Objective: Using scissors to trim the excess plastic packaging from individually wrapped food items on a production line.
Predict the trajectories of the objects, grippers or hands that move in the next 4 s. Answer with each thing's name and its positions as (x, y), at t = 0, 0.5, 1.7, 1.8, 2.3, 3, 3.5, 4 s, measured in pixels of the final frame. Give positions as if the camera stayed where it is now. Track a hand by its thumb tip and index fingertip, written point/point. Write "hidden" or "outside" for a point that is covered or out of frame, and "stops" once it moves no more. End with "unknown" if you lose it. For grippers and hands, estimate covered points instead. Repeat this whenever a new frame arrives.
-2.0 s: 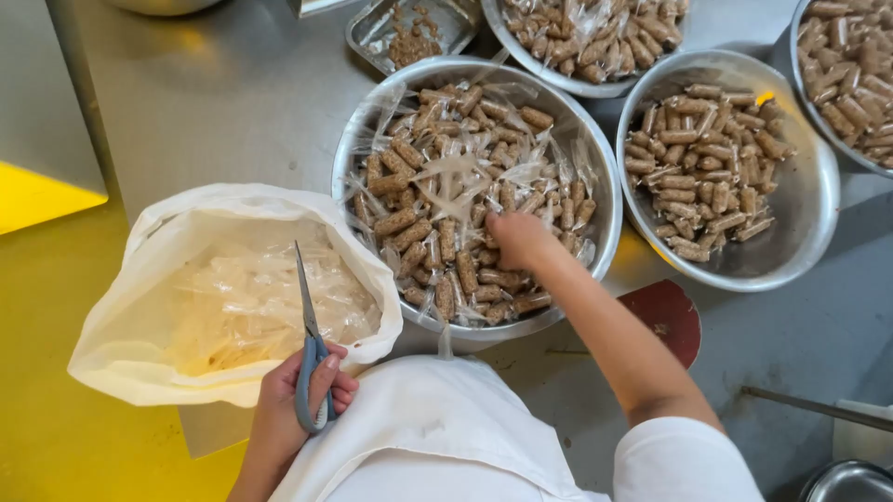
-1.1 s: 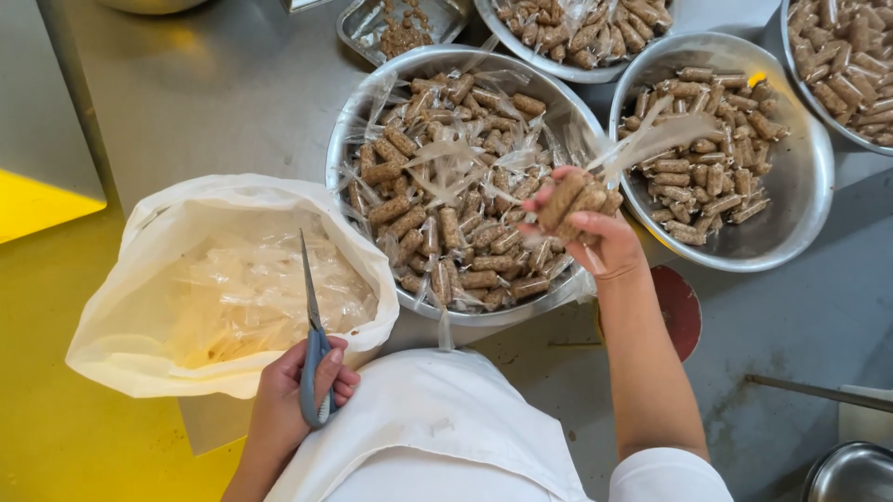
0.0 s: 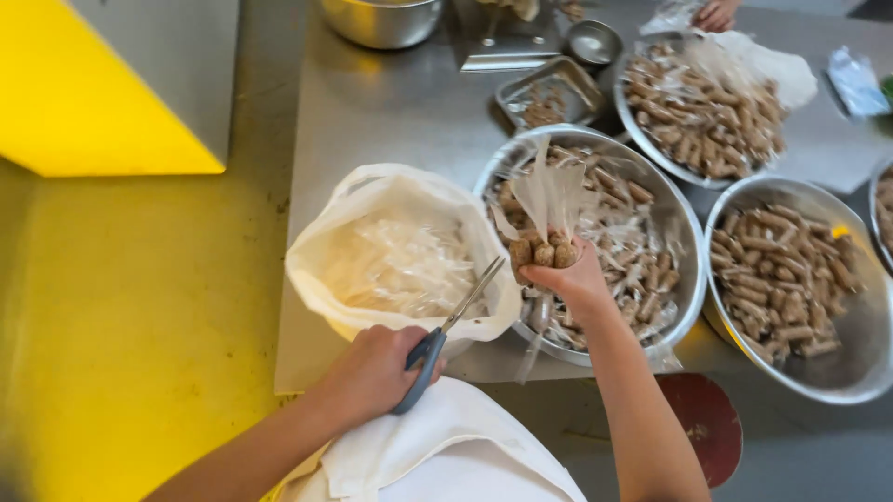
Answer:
grey-handled scissors: (441, 335) (391, 331) (386, 339) (385, 345) (382, 351) (443, 352) (441, 345) (434, 345)
bunch of wrapped sausages: (543, 252) (474, 272) (462, 279) (462, 283) (457, 299) (513, 228) (514, 234) (503, 246)
left hand: (441, 364)/(426, 361) (392, 365)/(376, 366) (378, 381)/(372, 380) (381, 382)/(369, 381) (375, 386)/(363, 385) (450, 380)/(457, 401) (452, 373)/(453, 392) (445, 376)/(446, 389)
right hand: (519, 268)/(527, 244) (470, 296)/(471, 264) (458, 301)/(455, 268) (459, 305)/(456, 271) (456, 322)/(448, 288) (513, 222)/(516, 204) (521, 226)/(515, 214) (509, 235)/(505, 227)

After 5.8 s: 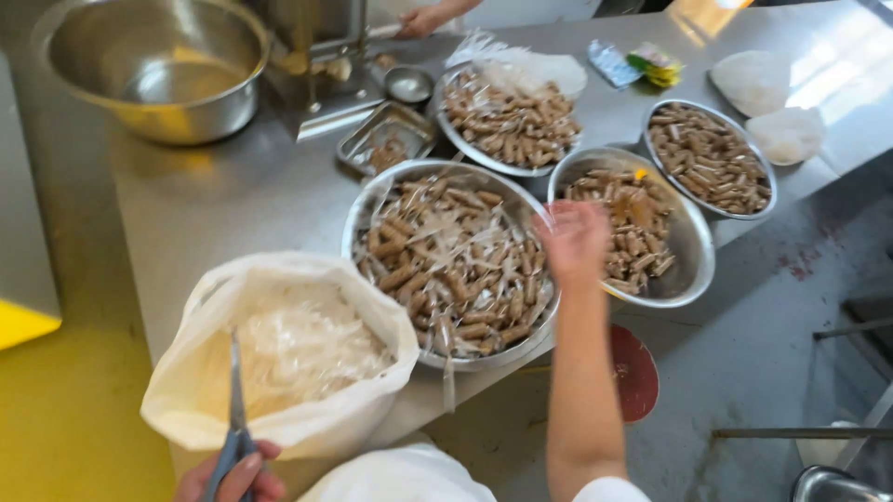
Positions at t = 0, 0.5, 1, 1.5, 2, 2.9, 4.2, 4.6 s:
grey-handled scissors: (237, 432) (251, 409) (263, 389) (283, 414) (259, 409) (402, 348) (433, 343) (435, 345)
bunch of wrapped sausages: hidden hidden hidden hidden hidden (458, 277) (555, 236) (483, 253)
right hand: (581, 201)/(563, 209) (319, 369)/(307, 343) (334, 391)/(326, 353) (332, 382)/(323, 365) (365, 350)/(362, 321) (460, 288)/(458, 280) (550, 241)/(549, 234) (492, 264)/(491, 258)

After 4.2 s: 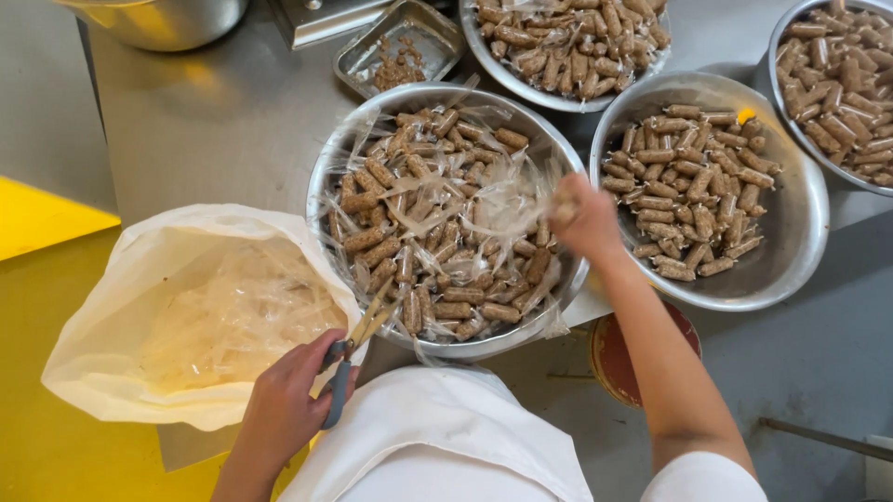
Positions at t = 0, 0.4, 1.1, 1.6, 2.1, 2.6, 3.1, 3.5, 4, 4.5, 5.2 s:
grey-handled scissors: (352, 344) (358, 346) (370, 325) (368, 303) (330, 349) (213, 322) (198, 423) (200, 422) (207, 419) (197, 418) (208, 421)
bunch of wrapped sausages: (564, 209) (474, 217) (517, 127) (501, 148) (539, 164) (294, 277) (272, 301) (289, 297) (287, 309) (279, 320) (284, 326)
left hand: (356, 373)/(346, 334) (364, 370)/(353, 333) (367, 351)/(361, 311) (374, 332)/(371, 300) (329, 377)/(323, 338) (229, 356)/(220, 334) (203, 471)/(200, 457) (201, 470)/(200, 463) (205, 465)/(212, 456) (194, 466)/(203, 457) (204, 474)/(219, 456)
right hand: (557, 215)/(555, 206) (483, 232)/(483, 225) (524, 138)/(526, 114) (502, 163)/(511, 152) (507, 169)/(528, 151) (263, 310)/(271, 270) (266, 342)/(256, 303) (294, 332)/(284, 292) (290, 344)/(277, 306) (284, 356)/(270, 318) (292, 359)/(280, 324)

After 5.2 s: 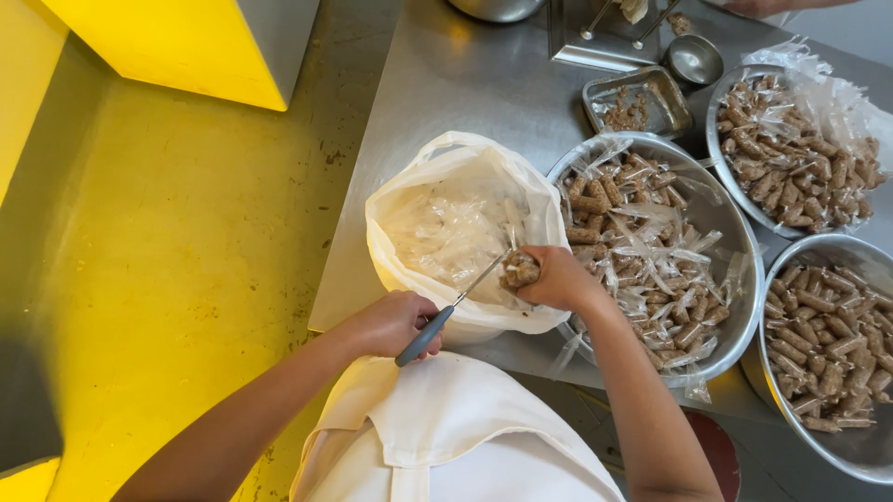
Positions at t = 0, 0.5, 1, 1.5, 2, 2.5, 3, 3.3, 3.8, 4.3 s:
grey-handled scissors: (449, 310) (512, 322) (506, 305) (484, 287) (501, 307) (505, 306) (500, 301) (484, 303) stops
bunch of wrapped sausages: (519, 271) (583, 202) (574, 214) (571, 223) (564, 231) (561, 227) (558, 235) (543, 243) (554, 237) (546, 242)
left hand: (436, 347)/(437, 340) (511, 353)/(511, 372) (511, 328)/(510, 345) (497, 311)/(505, 328) (508, 335)/(508, 347) (509, 333)/(511, 350) (505, 331)/(509, 346) (491, 319)/(491, 339) (482, 319)/(487, 337) (481, 317)/(492, 340)
right hand: (518, 299)/(508, 267) (582, 197)/(579, 188) (579, 207)/(579, 194) (583, 212)/(580, 203) (566, 217)/(567, 209) (569, 215)/(565, 212) (571, 222)/(561, 214) (546, 232)/(547, 227) (560, 228)/(561, 227) (545, 231)/(549, 224)

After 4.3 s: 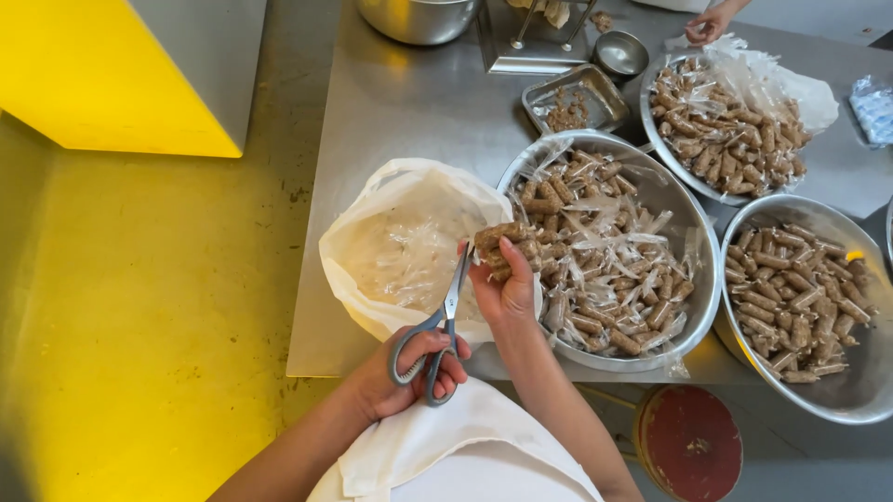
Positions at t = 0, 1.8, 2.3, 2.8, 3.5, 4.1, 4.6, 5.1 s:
grey-handled scissors: (446, 315) hidden hidden (547, 210) (422, 265) (428, 260) (435, 264) (419, 270)
bunch of wrapped sausages: hidden hidden hidden hidden hidden (574, 265) (670, 293) (644, 301)
right hand: (501, 240)/(504, 231) (811, 297)/(810, 293) (833, 285)/(822, 290) (863, 229)/(857, 226) (497, 237)/(490, 217) (579, 283)/(573, 264) (665, 290)/(664, 286) (638, 301)/(655, 305)

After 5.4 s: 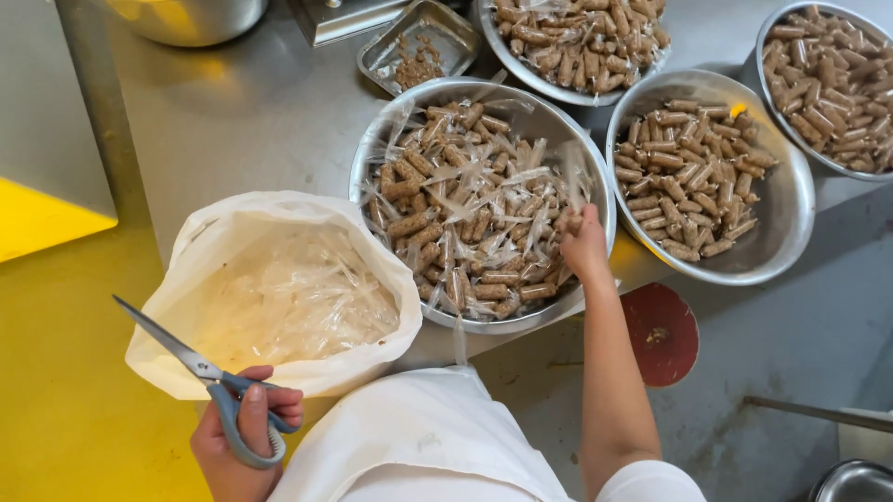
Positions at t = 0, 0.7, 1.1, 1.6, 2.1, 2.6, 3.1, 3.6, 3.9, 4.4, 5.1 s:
grey-handled scissors: (212, 376) (281, 349) (280, 346) (255, 355) (262, 352) (331, 364) (291, 395) (310, 393) (310, 382) (300, 395) (299, 397)
bunch of wrapped sausages: (572, 220) (625, 192) (575, 205) (578, 204) (572, 211) (383, 270) (343, 281) (342, 279) (328, 295) (348, 292) (360, 326)
left hand: (255, 383)/(269, 374) (317, 363)/(328, 355) (317, 360)/(327, 352) (296, 367)/(307, 356) (304, 368)/(312, 359) (337, 374)/(327, 338) (308, 434)/(295, 436) (322, 431)/(312, 430) (327, 421)/(320, 425) (310, 435)/(313, 434) (305, 439)/(318, 424)
right hand: (569, 228)/(570, 218) (597, 186)/(612, 184) (561, 209)/(562, 201) (567, 215)/(569, 187) (549, 220)/(568, 195) (365, 300)/(364, 251) (337, 314)/(330, 276) (342, 315)/(335, 271) (333, 326)/(322, 289) (365, 313)/(348, 286) (360, 350)/(342, 321)

